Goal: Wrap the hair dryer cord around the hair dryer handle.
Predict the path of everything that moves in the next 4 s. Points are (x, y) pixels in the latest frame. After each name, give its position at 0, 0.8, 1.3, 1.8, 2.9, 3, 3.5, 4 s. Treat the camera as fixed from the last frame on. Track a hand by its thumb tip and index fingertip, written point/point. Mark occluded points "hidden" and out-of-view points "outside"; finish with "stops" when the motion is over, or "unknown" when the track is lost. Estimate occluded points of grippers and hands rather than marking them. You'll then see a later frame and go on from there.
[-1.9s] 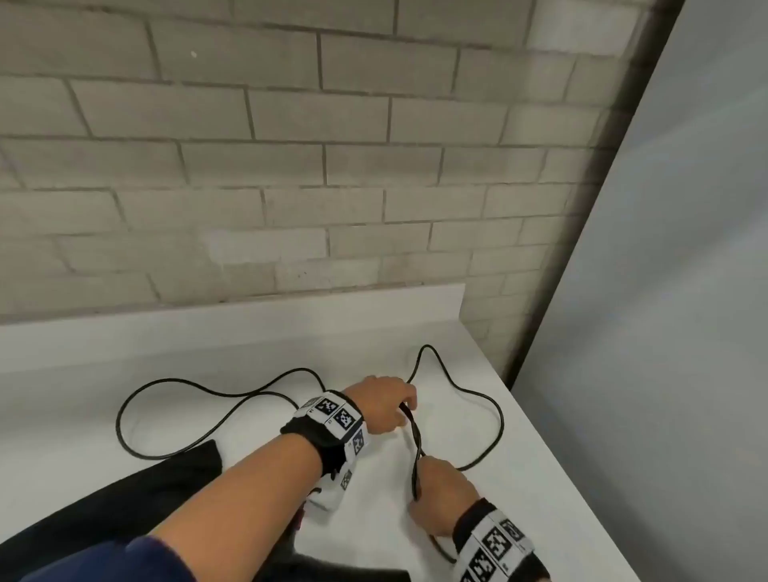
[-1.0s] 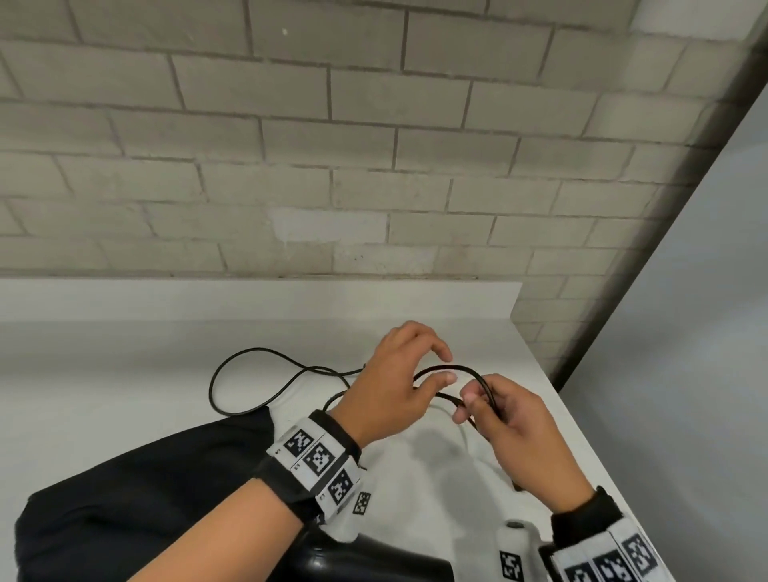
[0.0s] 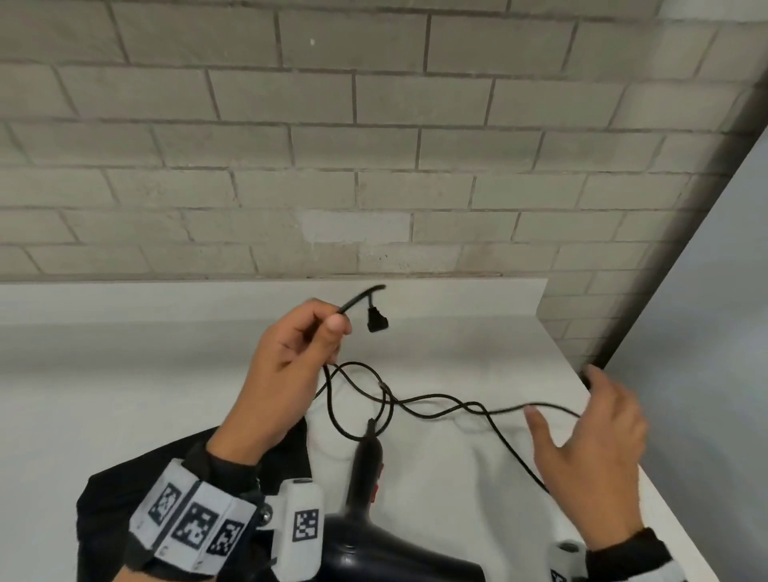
black hair dryer: (360, 542) (360, 542) (360, 542) (349, 500) (309, 571) (309, 570) (322, 558) (304, 540)
black power cord with plug: (402, 398) (459, 412) (453, 419) (440, 413) (406, 420) (404, 420) (352, 388) (388, 416)
left hand: (340, 319)/(349, 334) (373, 404)/(367, 411) (380, 423)/(373, 419) (363, 352)/(366, 386) (320, 412)/(335, 467) (321, 417)/(333, 470) (275, 358)/(311, 404) (185, 334)/(215, 353)
right hand: (527, 415)/(581, 378) (648, 446)/(616, 455) (540, 514)/(508, 505) (481, 540)/(496, 552) (310, 495)/(285, 461) (309, 488)/(289, 490) (352, 402)/(341, 409) (442, 481)/(438, 471)

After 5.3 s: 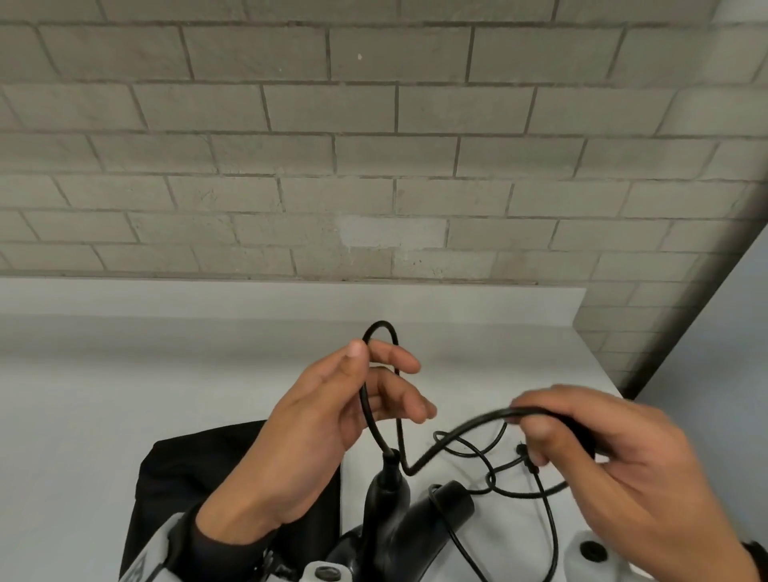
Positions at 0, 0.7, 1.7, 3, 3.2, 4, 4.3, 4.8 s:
black hair dryer: (396, 534) (398, 533) (404, 545) (382, 525) (379, 520) (354, 503) (359, 509) (369, 519)
black power cord with plug: (444, 440) (416, 395) (437, 409) (414, 379) (405, 358) (375, 386) (365, 400) (392, 401)
left hand: (357, 346)/(414, 372) (352, 335)/(411, 385) (380, 400)/(409, 431) (325, 391)/(342, 410) (327, 395)/(345, 416) (338, 385)/(359, 412) (350, 381)/(378, 408) (394, 395)/(411, 434)
right hand: (527, 421)/(510, 418) (434, 335)/(471, 391) (450, 354)/(442, 402) (524, 451)/(506, 445) (563, 433)/(558, 418) (500, 466)/(478, 488) (468, 482)/(464, 506) (463, 417)/(455, 410)

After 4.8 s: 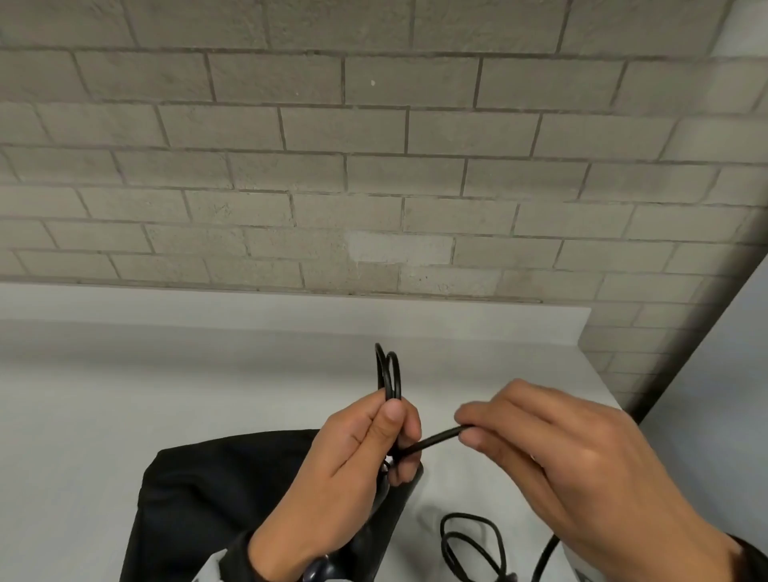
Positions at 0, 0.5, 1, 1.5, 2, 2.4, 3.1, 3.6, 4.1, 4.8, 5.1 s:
black hair dryer: (374, 532) (362, 519) (369, 520) (388, 544) (387, 553) (381, 550) (387, 543) (384, 544) (384, 543) (383, 553) (360, 548)
black power cord with plug: (398, 414) (370, 409) (375, 406) (409, 421) (406, 415) (415, 425) (416, 430) (412, 431) (396, 413) (409, 439) (373, 421)
left hand: (401, 408)/(416, 447) (354, 376)/(383, 409) (359, 380)/(390, 409) (406, 407)/(408, 452) (396, 413)/(390, 466) (387, 416)/(389, 456) (387, 417)/(400, 461) (387, 422)/(399, 459) (379, 423)/(390, 443) (380, 433)/(386, 460) (339, 413)/(346, 437)
right hand: (468, 432)/(460, 425) (470, 461)/(444, 447) (462, 510)/(430, 517) (449, 417)/(452, 391) (413, 405)/(413, 401) (436, 380)/(436, 381) (433, 384)/(405, 364) (429, 388)/(428, 409) (412, 391)/(408, 399) (491, 344)/(490, 356) (448, 380)/(444, 402)

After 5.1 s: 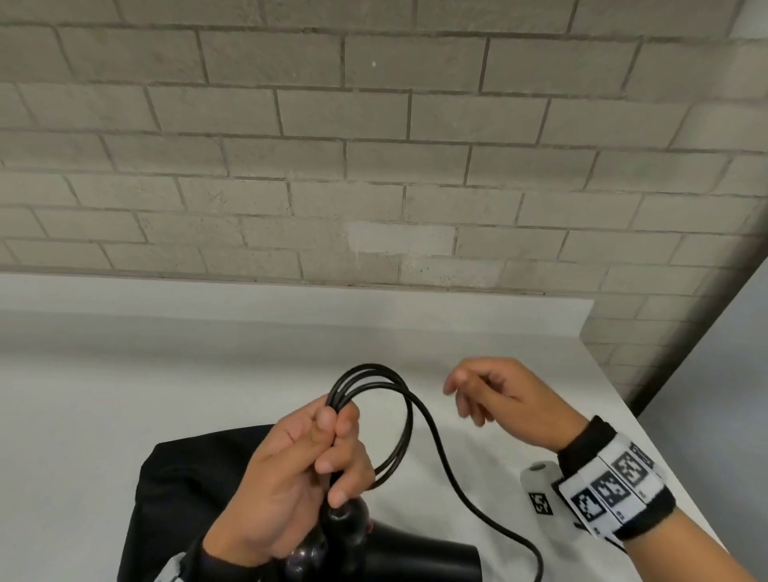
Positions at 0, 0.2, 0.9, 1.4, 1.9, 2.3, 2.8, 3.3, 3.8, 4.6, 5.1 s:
black hair dryer: (366, 553) (348, 535) (359, 526) (359, 521) (340, 522) (297, 494) (290, 503) (309, 511) (319, 509) (324, 514) (323, 507)
black power cord with plug: (378, 420) (350, 395) (373, 398) (361, 386) (332, 383) (287, 360) (302, 370) (327, 376) (339, 391) (384, 407) (373, 401)
left hand: (342, 411)/(350, 436) (307, 386)/(317, 411) (358, 408)/(368, 413) (351, 390)/(371, 391) (300, 371)/(320, 378) (223, 340)/(242, 347) (260, 355)/(279, 362) (308, 365)/(327, 375) (340, 377)/(360, 392) (375, 411)/(391, 431) (361, 398)/(382, 409)
right hand: (454, 375)/(449, 397) (449, 516)/(434, 500) (462, 397)/(458, 398) (481, 528)/(441, 485) (433, 478)/(432, 485) (511, 500)/(530, 508) (481, 515)/(489, 504) (398, 470)/(396, 471) (357, 428)/(354, 427) (388, 389)/(360, 370) (403, 375)/(402, 343)

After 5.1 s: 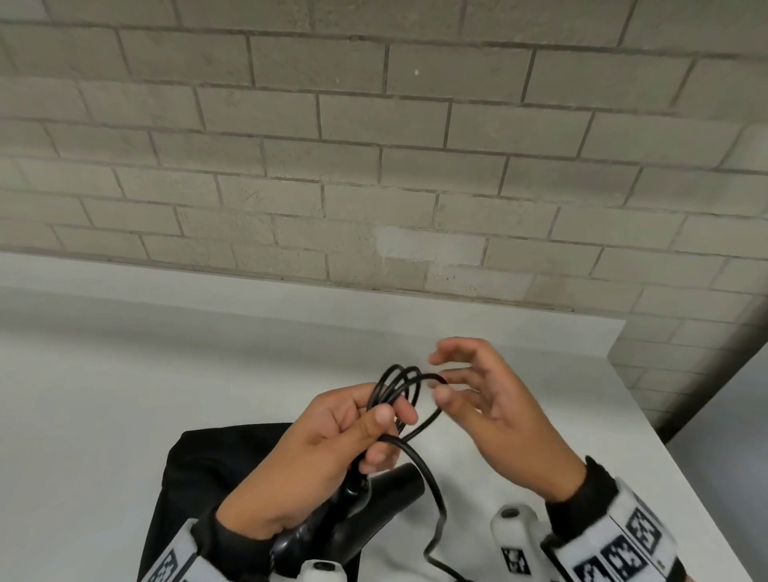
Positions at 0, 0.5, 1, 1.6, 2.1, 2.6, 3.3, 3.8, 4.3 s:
black hair dryer: (354, 514) (358, 520) (354, 542) (374, 551) (378, 556) (376, 561) (374, 563) (375, 567) (371, 562)
black power cord with plug: (406, 410) (405, 416) (426, 450) (454, 453) (453, 455) (446, 463) (447, 471) (456, 480) (450, 470)
left hand: (397, 407)/(414, 419) (404, 423)/(426, 436) (417, 458)/(430, 479) (424, 438)/(433, 464) (419, 439)/(424, 462) (422, 445)/(435, 469) (428, 454)/(446, 479) (431, 469)/(434, 490) (421, 457)/(415, 483)
right hand: (436, 387)/(435, 354) (457, 417)/(438, 396) (426, 440)/(402, 411) (481, 445)/(478, 463) (478, 449)/(477, 472) (467, 450)/(432, 423) (471, 439)/(441, 396) (477, 453)/(456, 415) (452, 432)/(431, 419)

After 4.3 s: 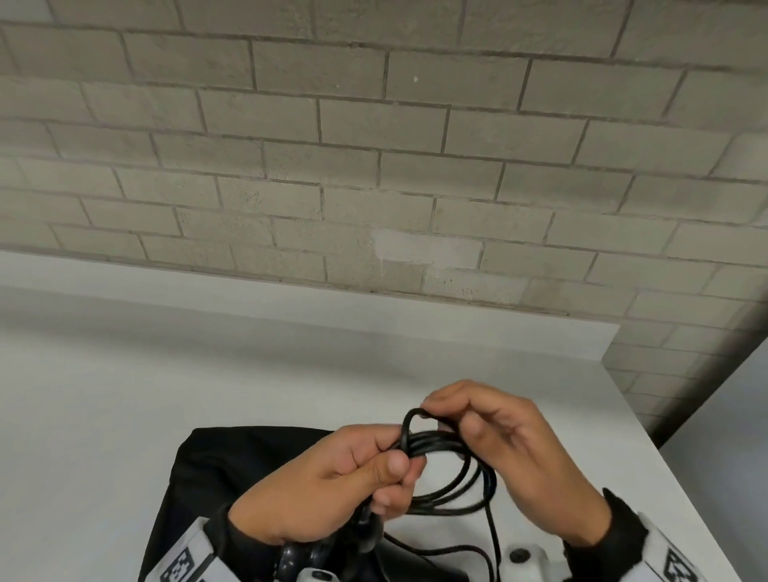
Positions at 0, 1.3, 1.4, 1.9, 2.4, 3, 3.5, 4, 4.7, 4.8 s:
black hair dryer: (366, 554) (393, 530) (405, 516) (383, 460) hidden hidden hidden (371, 452) stops
black power cord with plug: (444, 466) (420, 402) (421, 396) (400, 362) hidden hidden hidden (393, 354) (403, 364) (411, 369)
left hand: (416, 453)/(410, 479) (401, 379)/(409, 405) (402, 372)/(411, 394) (372, 335)/(385, 351) unknown
right hand: (447, 429)/(426, 417) (414, 423)/(407, 436) (430, 397)/(415, 455) (400, 509)/(414, 499) unknown

